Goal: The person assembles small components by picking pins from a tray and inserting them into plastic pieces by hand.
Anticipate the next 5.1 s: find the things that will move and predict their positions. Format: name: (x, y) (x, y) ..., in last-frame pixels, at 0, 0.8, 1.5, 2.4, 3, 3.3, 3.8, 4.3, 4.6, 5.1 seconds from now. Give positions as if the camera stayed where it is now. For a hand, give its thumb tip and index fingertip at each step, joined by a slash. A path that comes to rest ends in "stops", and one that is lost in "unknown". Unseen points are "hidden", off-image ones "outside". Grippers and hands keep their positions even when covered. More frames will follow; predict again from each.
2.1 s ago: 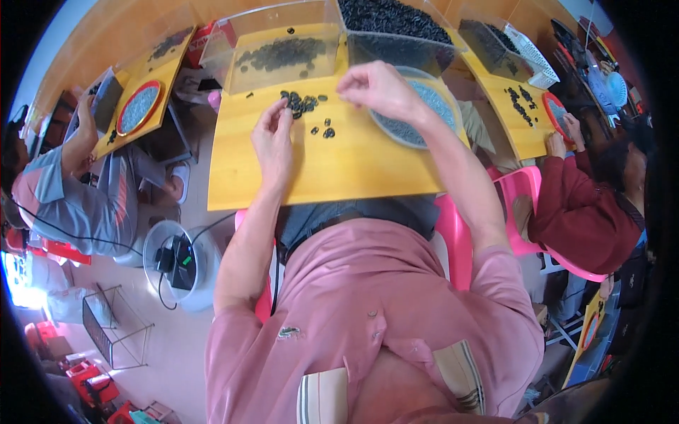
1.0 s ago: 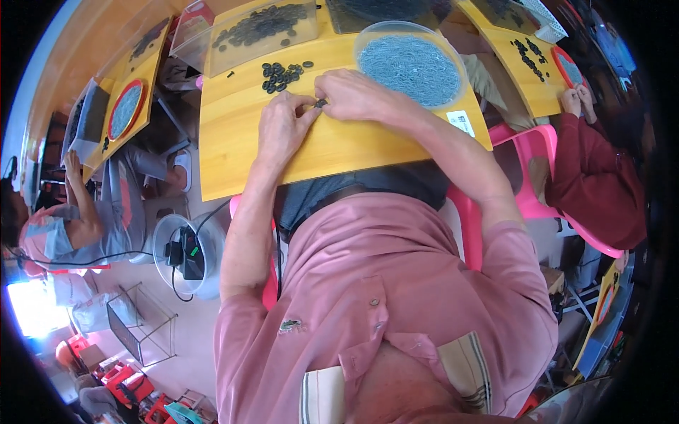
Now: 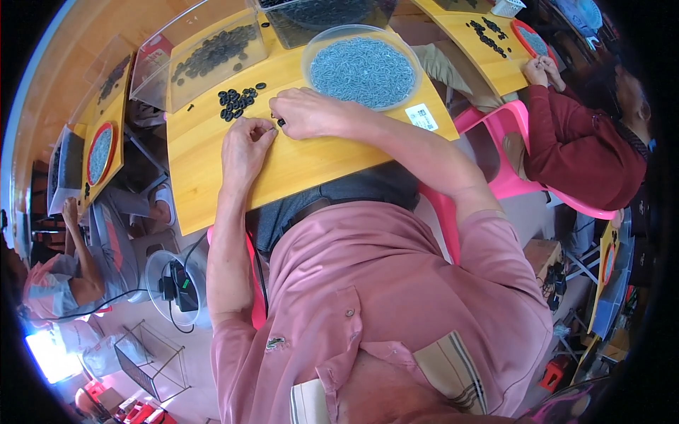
small black plastic insert: (272, 126) (266, 126) (259, 122) (260, 126) (277, 126) (303, 126) (305, 134) stops
left hand: (273, 132)/(268, 127) (265, 130)/(264, 123) (255, 129)/(256, 121) (257, 134)/(257, 126) (277, 132)/(276, 121) (297, 129)/(300, 120) (300, 139)/(298, 127) stops
right hand: (291, 120)/(286, 114) (293, 86)/(292, 83) (273, 97)/(271, 95) (363, 74)/(359, 72) (363, 69)/(356, 62) (333, 93)/(322, 85) (318, 115)/(306, 107) (320, 120)/(306, 112) stops

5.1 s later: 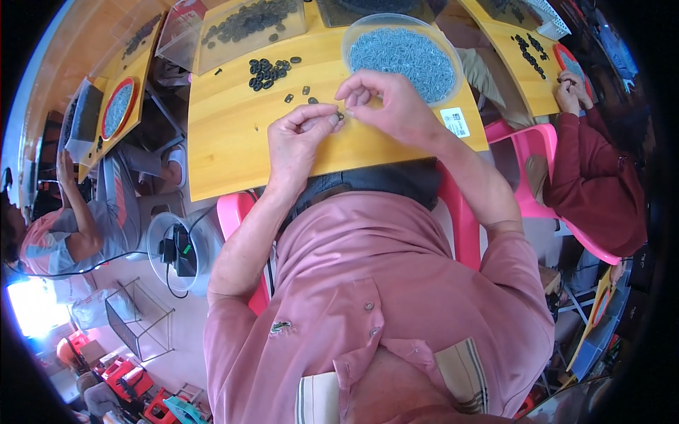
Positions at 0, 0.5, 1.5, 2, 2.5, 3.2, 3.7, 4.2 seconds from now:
small black plastic insert: (341, 116) (341, 117) (334, 113) (335, 110) (340, 108) (336, 102) (354, 85) (351, 85)
left hand: (333, 119)/(333, 109) (334, 121)/(334, 110) (332, 118)/(329, 105) (334, 117)/(331, 99) (331, 110)/(336, 105) (329, 109)/(333, 104) (293, 102)/(283, 88) (316, 106)/(304, 95)
right hand: (355, 107)/(343, 96) (354, 106)/(343, 97) (350, 110)/(343, 101) (347, 109)/(344, 105) (346, 105)/(344, 103) (343, 102)/(341, 101) (361, 84)/(358, 84) (358, 84)/(356, 85)

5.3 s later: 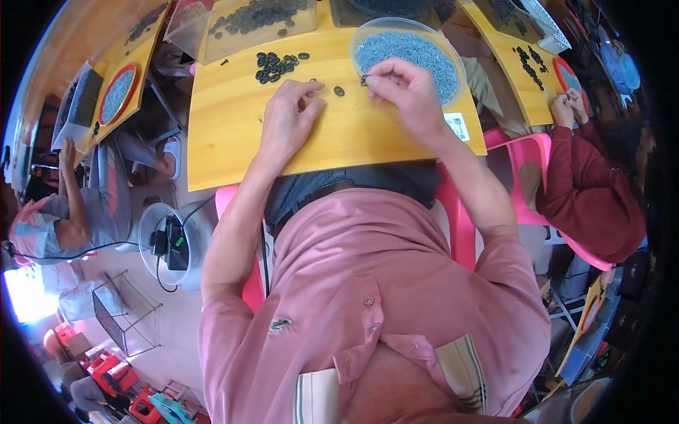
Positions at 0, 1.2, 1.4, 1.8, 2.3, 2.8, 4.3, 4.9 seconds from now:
small black plastic insert: (364, 79) (347, 98) (347, 97) (356, 87) (351, 99) (348, 101) (346, 107) (345, 108)
black oval plastic shell: (338, 91) (341, 100) (344, 102) (339, 100) (334, 101) (336, 103) (342, 106) (341, 108)
left hand: (321, 101)/(320, 89) (338, 110)/(334, 104) (342, 113)/(339, 107) (338, 110)/(339, 97) (332, 109)/(332, 93) (333, 110)/(333, 95) (337, 115)/(336, 99) (337, 116)/(337, 101)
right hand: (369, 82)/(367, 81) (352, 98)/(350, 96) (354, 99)/(352, 96) (361, 88)/(359, 88) (358, 99)/(357, 99) (354, 100)/(353, 99) (354, 102)/(349, 105) (353, 102)/(351, 107)

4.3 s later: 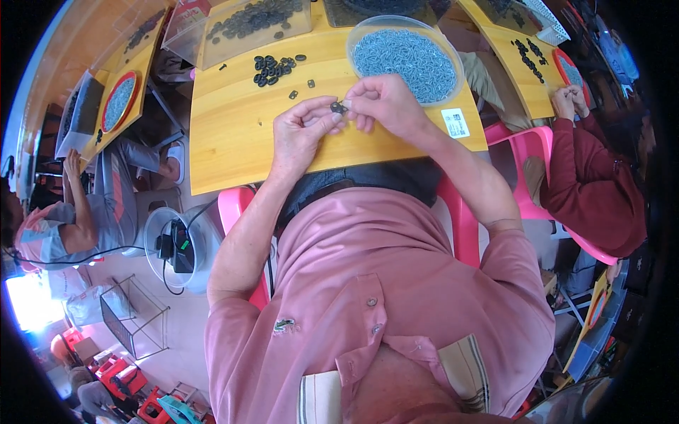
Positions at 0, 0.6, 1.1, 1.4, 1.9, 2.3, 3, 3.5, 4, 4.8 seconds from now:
right hand: (351, 101)/(347, 104) (350, 102)/(349, 107) (351, 105)/(349, 108) (353, 100)/(350, 104) (350, 102)/(349, 106) (349, 103)/(347, 107) (356, 87)/(352, 86) (356, 94)/(351, 89) (357, 95)/(350, 91) (352, 100)/(348, 102)

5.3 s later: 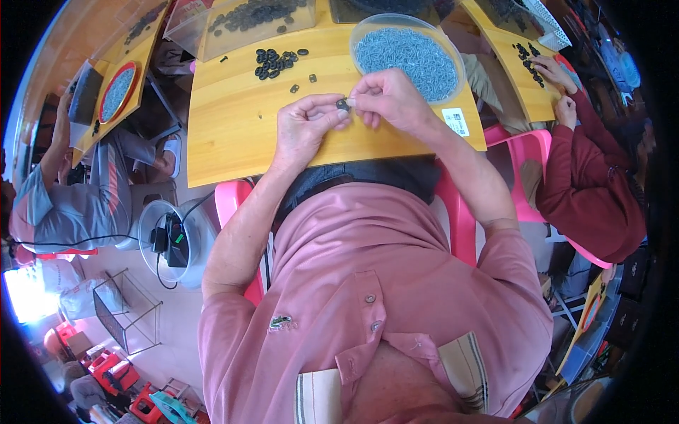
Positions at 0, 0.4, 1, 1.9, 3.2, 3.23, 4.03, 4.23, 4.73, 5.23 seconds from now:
small black plastic insert: (312, 78) (312, 78) (312, 78) (312, 78) (300, 84) (300, 84) (311, 94) (310, 91) (311, 92) (328, 96)
left hand: (341, 111)/(341, 99) (347, 116)/(345, 96) (352, 120)/(345, 100) (348, 116)/(343, 101) (300, 94)/(298, 83) (300, 92)/(298, 82) (304, 92)/(304, 85) (307, 94)/(306, 84) (310, 94)/(309, 84) (323, 99)/(323, 90)
right hand: (355, 101)/(354, 104) (350, 100)/(350, 107) (350, 107)/(354, 112) (350, 108)/(352, 113) (313, 81)/(312, 77) (310, 82)/(310, 79) (406, 67)/(401, 63) (400, 71)/(395, 65) (401, 61)/(401, 59) (342, 87)/(338, 86)

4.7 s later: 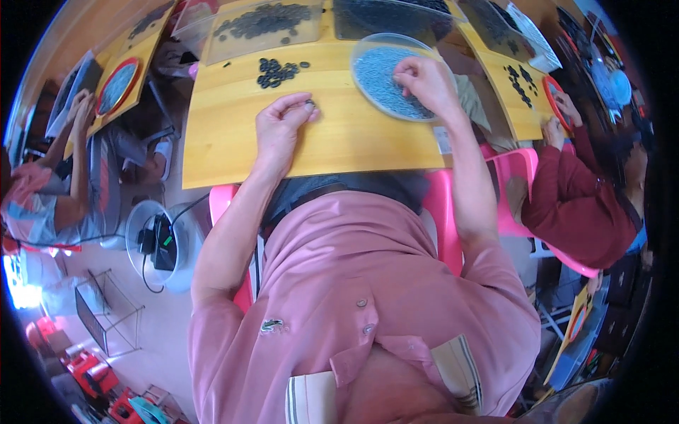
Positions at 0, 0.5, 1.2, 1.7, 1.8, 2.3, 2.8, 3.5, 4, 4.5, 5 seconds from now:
small black plastic insert: (310, 104) (326, 108) (328, 110) (326, 109) (325, 106) (328, 109) (330, 104) (344, 83) (343, 91) stops
black oval plastic shell: hidden hidden hidden hidden hidden hidden hidden hidden (264, 81) (278, 91) (279, 92)
left hand: (308, 106)/(308, 96) (321, 111)/(321, 102) (323, 112)/(323, 104) (324, 113)/(323, 103) (322, 110)/(322, 99) (324, 111)/(325, 102) (326, 109)/(328, 106) (286, 90)/(285, 85) (263, 85)/(257, 78) (278, 95)/(271, 89) (279, 96)/(275, 90)
right hand: (397, 79)/(397, 77) (341, 100)/(337, 99) (336, 105)/(333, 105) (331, 105)/(331, 106) (332, 105)/(330, 102) (336, 105)/(332, 98) (334, 101)/(332, 101) (348, 85)/(346, 85) (346, 92)/(345, 92) stops

